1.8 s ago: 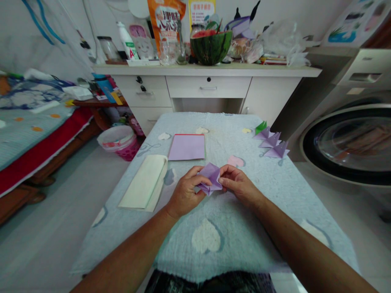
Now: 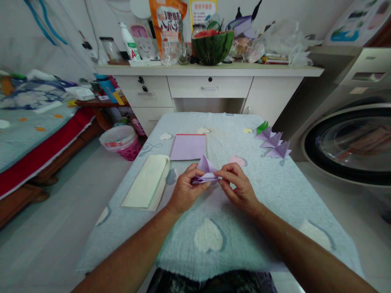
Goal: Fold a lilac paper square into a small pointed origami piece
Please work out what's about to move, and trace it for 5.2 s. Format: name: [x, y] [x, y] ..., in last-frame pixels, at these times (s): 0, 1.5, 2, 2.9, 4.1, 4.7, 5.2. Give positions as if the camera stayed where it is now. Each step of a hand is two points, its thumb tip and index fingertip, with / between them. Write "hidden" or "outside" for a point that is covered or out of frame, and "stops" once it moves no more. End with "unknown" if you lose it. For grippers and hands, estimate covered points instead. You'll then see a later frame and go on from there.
folded lilac origami paper: [206, 172] [214, 187] [215, 186] [213, 183] [215, 189] [210, 180] [210, 188]
left hand: [211, 182]/[208, 181] [212, 195]/[217, 196] [212, 193]/[219, 190] [209, 192]/[216, 191] [215, 192]/[219, 193] [209, 185]/[209, 184] [210, 188]/[212, 189]
right hand: [222, 181]/[213, 174] [219, 182]/[223, 186] [217, 184]/[218, 187] [220, 185]/[224, 188] [220, 184]/[218, 189] [221, 189]/[218, 184] [220, 188]/[211, 186]

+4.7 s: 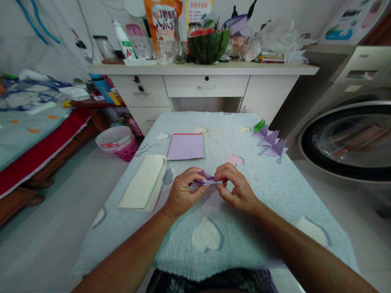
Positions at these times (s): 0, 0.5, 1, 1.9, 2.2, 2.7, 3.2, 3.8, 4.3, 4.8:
left hand: [206, 184]/[206, 183] [207, 187]/[209, 188] [204, 187]/[206, 186] [208, 186]/[201, 168] [208, 185]/[204, 184] [206, 183]/[203, 184] [204, 180]/[203, 182] [207, 181]/[206, 181] [211, 185]/[208, 183] [203, 178]/[200, 181]

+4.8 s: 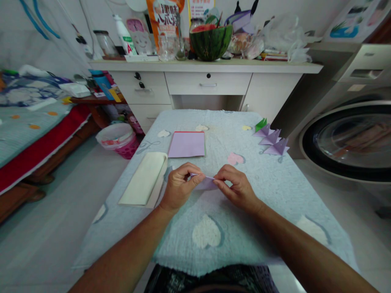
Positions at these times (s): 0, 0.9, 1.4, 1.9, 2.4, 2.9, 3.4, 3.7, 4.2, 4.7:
folded lilac origami paper: [206, 182] [204, 182] [202, 176] [205, 182] [212, 183] [211, 170] [216, 169] stops
left hand: [204, 176]/[201, 178] [203, 172]/[199, 176] [210, 179]/[205, 177] [206, 175]/[205, 177] [210, 178]/[213, 165] [209, 174]/[211, 170] [209, 177]/[202, 161] [207, 177]/[206, 166] [205, 176]/[206, 164] [208, 178]/[210, 173]
right hand: [215, 181]/[214, 185] [214, 179]/[216, 184] [211, 182]/[212, 184] [213, 180]/[215, 187] [219, 177]/[217, 181] [220, 175]/[215, 172] [217, 173]/[220, 172] [217, 173]/[220, 170] [217, 175]/[219, 166] [217, 175]/[218, 165]

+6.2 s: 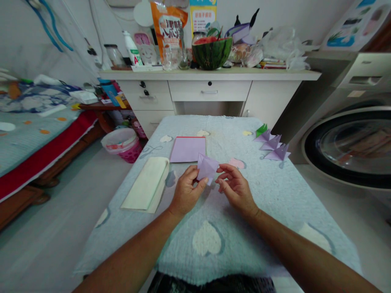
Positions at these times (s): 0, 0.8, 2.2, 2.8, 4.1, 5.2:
folded lilac origami paper: [207, 169] [208, 169] [210, 172] [209, 173] [209, 176] [210, 181]
left hand: [207, 179]/[210, 175] [202, 182]/[210, 177] [209, 184]/[211, 182] [211, 185]/[211, 186] [209, 185]/[205, 189] [212, 188]/[207, 166]
right hand: [219, 181]/[220, 168] [219, 183]/[216, 171] [219, 183]/[217, 181] [218, 185]/[216, 183] [216, 183]/[219, 177] [217, 185]/[218, 186]

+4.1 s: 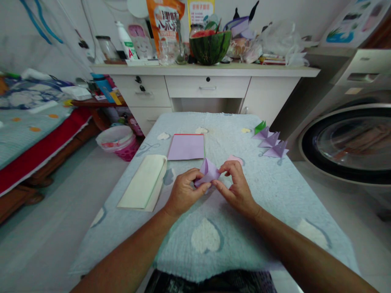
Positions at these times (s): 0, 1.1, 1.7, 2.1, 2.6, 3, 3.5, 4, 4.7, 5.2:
folded lilac origami paper: [208, 173] [208, 179] [209, 181] [213, 187] [215, 192] [215, 193] [212, 181] [208, 177] [207, 176] [206, 174]
left hand: [208, 183]/[204, 186] [211, 185]/[205, 164] [214, 187]/[211, 187] [215, 190]/[210, 193] [216, 194]/[212, 197] [217, 195]/[211, 199] [214, 185]/[211, 185] [211, 181]/[210, 179] [210, 182]/[210, 177] [206, 181]/[198, 167]
right hand: [214, 181]/[218, 174] [216, 183]/[217, 184] [216, 182]/[218, 183] [215, 184]/[218, 184] [215, 183]/[220, 186] [217, 180]/[221, 186] [228, 171]/[221, 170] [212, 185]/[215, 184] [213, 183]/[215, 180] [220, 176]/[222, 175]

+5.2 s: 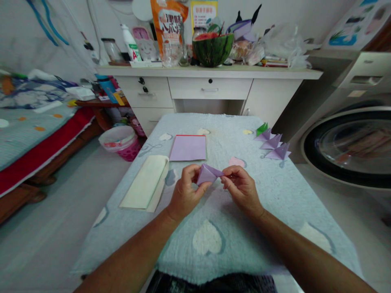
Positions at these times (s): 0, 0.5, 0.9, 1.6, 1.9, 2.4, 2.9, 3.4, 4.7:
left hand: [208, 183]/[200, 168] [207, 182]/[199, 169] [205, 181]/[204, 174] [204, 181]/[205, 176] [206, 182]/[209, 174] [204, 182]/[209, 181] [207, 185]/[211, 183] stops
right hand: [222, 178]/[224, 176] [223, 178]/[223, 174] [223, 178]/[221, 175] [223, 180]/[223, 182] [222, 183]/[221, 185] [224, 179]/[224, 176] [222, 180]/[223, 180] [222, 181]/[219, 180] [217, 188]/[213, 181]

